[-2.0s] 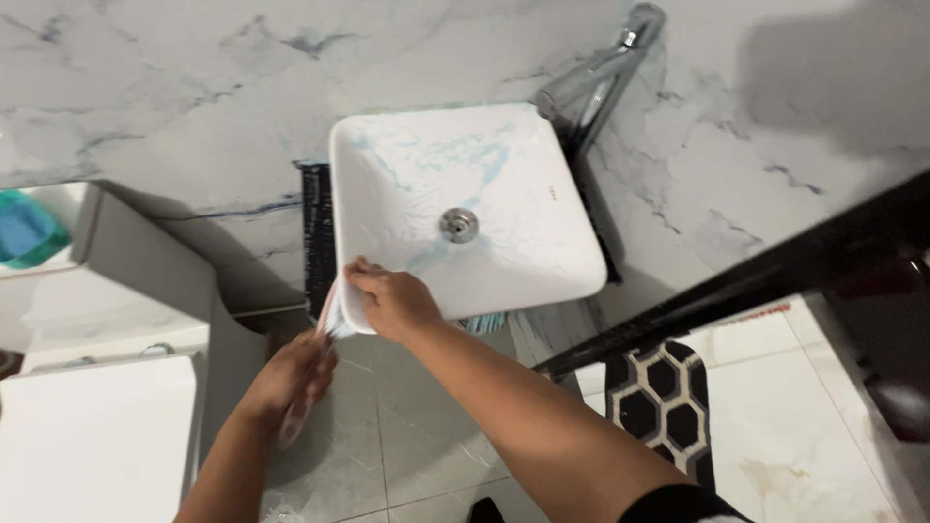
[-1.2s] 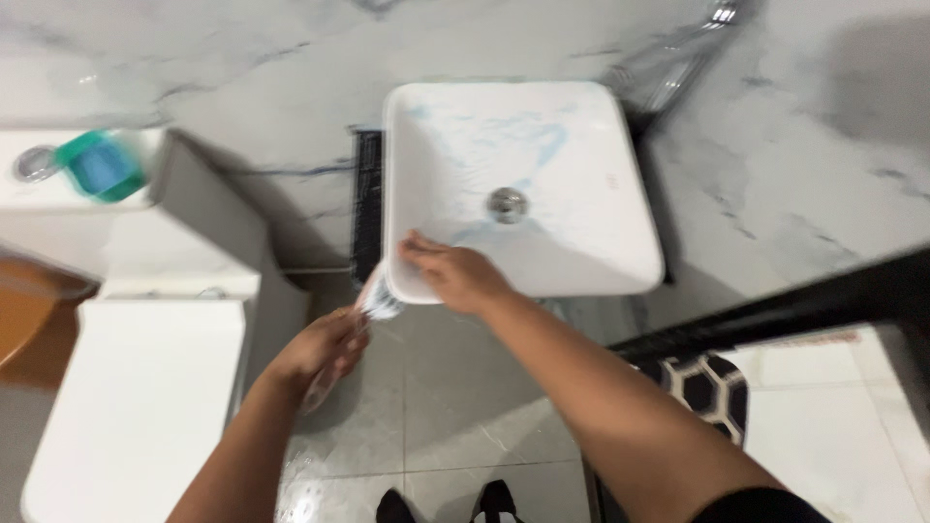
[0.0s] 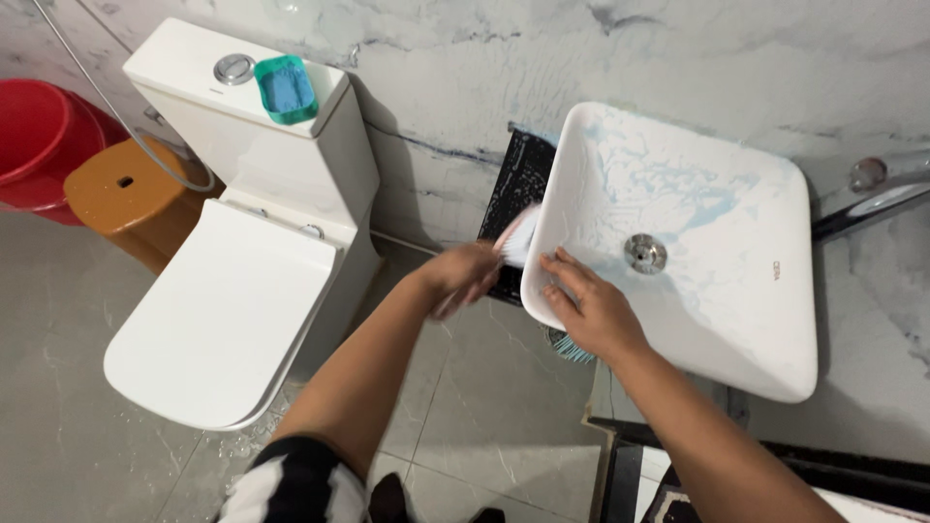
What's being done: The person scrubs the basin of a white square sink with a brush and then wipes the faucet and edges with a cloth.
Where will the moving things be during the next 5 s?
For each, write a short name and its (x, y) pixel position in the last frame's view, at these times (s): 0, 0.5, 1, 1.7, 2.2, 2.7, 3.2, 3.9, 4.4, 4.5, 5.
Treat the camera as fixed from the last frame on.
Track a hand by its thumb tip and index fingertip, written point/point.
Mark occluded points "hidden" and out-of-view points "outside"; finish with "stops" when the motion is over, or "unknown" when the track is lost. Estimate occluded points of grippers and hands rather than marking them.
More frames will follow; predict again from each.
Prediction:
pink scrub brush: (500, 250) (524, 181) (525, 158) (506, 192) (511, 228) (503, 217) (531, 157) (544, 163) (545, 158) (542, 159) (489, 165)
left hand: (498, 253)/(493, 271) (529, 189)/(525, 202) (525, 168)/(522, 175) (497, 200)/(494, 203) (487, 263)/(495, 222) (478, 247)/(486, 213) (516, 180)/(517, 147) (519, 166)/(528, 163) (520, 163)/(523, 165) (524, 164)/(525, 165) (491, 168)/(490, 186)

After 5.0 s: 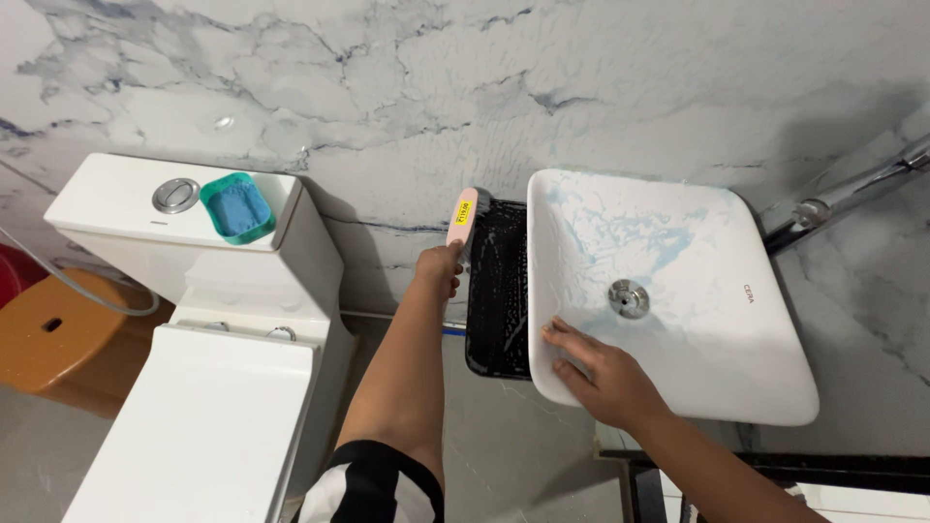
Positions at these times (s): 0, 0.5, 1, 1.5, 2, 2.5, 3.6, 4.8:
pink scrub brush: (458, 237) (453, 286) (455, 368) (441, 414) (461, 351) (636, 317) (606, 168) (602, 226)
left hand: (461, 240)/(462, 256) (458, 293)/(463, 307) (460, 377)/(462, 391) (445, 436)/(444, 439) (472, 388)/(485, 371) (527, 357)/(522, 332) (545, 317)/(526, 316) (548, 317)/(529, 316)
right hand: (557, 367)/(544, 336) (565, 370)/(552, 338) (567, 373)/(553, 339) (577, 358)/(572, 350) (484, 430)/(498, 375) (646, 358)/(652, 335) (639, 185)/(624, 161) (614, 264)/(618, 238)

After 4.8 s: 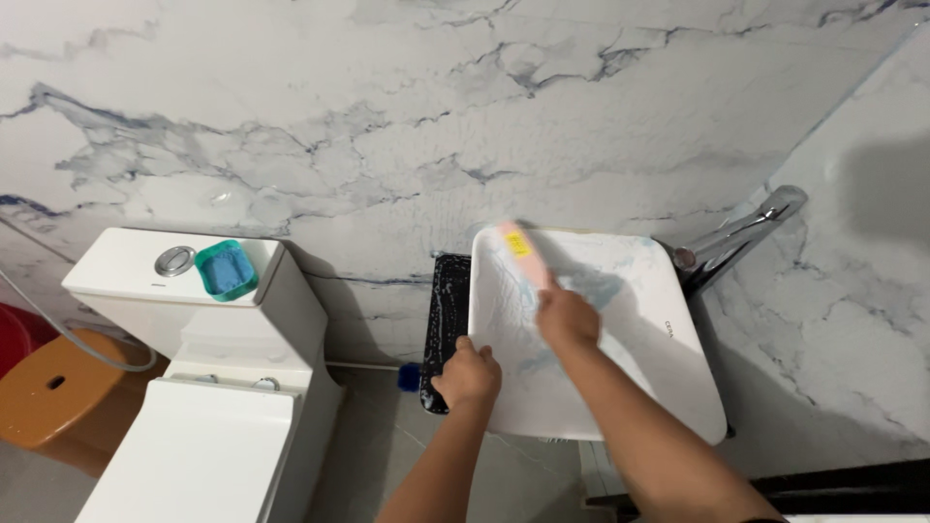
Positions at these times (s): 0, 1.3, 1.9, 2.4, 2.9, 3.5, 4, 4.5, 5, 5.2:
pink scrub brush: (533, 266) (660, 273) (544, 344) (565, 309) (639, 296) (516, 287) (533, 294) (631, 286) (645, 301) (662, 270)
right hand: (545, 298)/(549, 276) (665, 300)/(675, 285) (561, 372)/(562, 352) (573, 336)/(577, 324) (645, 326)/(647, 320) (525, 315)/(533, 296) (547, 319)/(546, 298) (647, 310)/(644, 294) (654, 322)/(663, 317) (657, 288)/(665, 291)

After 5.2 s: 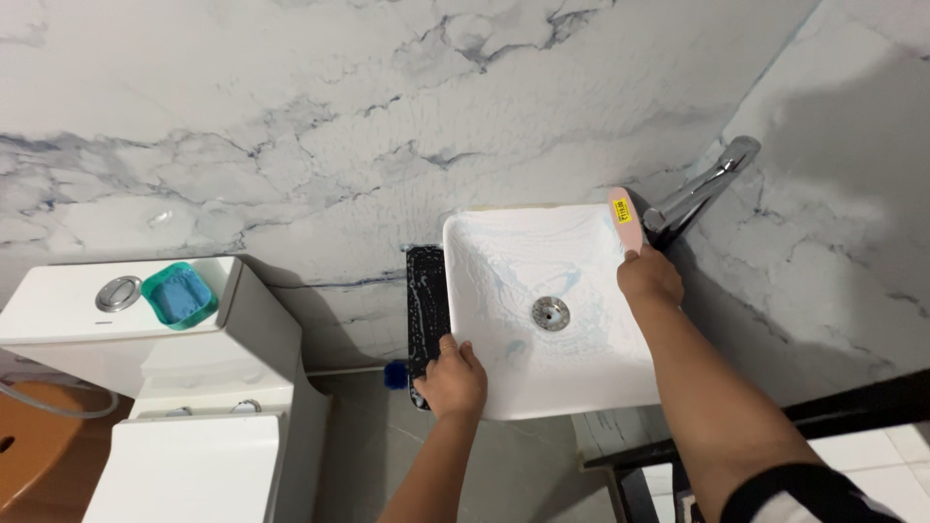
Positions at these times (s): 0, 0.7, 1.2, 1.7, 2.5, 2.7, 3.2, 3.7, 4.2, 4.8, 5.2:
pink scrub brush: (631, 235) (650, 310) (568, 366) (655, 346) (567, 391) (519, 392) (511, 395) (523, 398) (522, 351) (517, 316) (575, 288)
left hand: (466, 345)/(453, 344) (465, 346)/(452, 344) (464, 384)/(452, 369) (408, 428)/(402, 422) (442, 438)/(434, 431) (443, 431)/(435, 430) (418, 401)/(442, 406) (419, 396)/(460, 379) (445, 346)/(447, 347) (453, 359)/(450, 368) (455, 355)/(449, 363)
right hand: (629, 254)/(636, 256) (671, 332)/(677, 326) (580, 384)/(591, 386) (673, 369)/(676, 360) (598, 411)/(605, 411) (555, 411)/(563, 405) (545, 411)/(559, 406) (556, 409)/(572, 407) (545, 369)/(554, 371) (532, 337)/(541, 353) (580, 302)/(593, 314)

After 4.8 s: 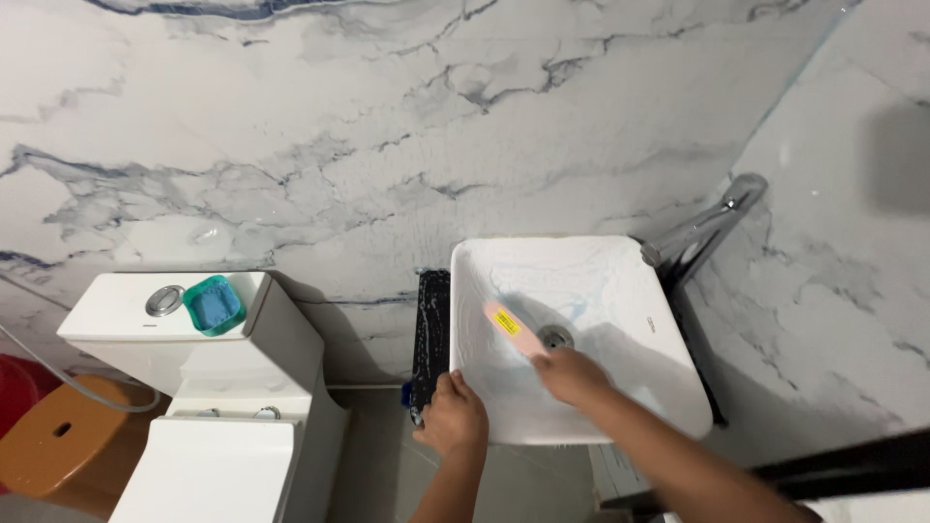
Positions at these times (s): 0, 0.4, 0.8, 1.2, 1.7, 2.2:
pink scrub brush: (525, 340) (585, 316) (598, 339) (573, 343) (602, 364) (587, 383)
right hand: (536, 361)/(547, 378) (588, 331)/(603, 344) (610, 356)/(629, 364) (584, 352)/(607, 352) (616, 376)/(636, 385) (602, 404)/(623, 412)

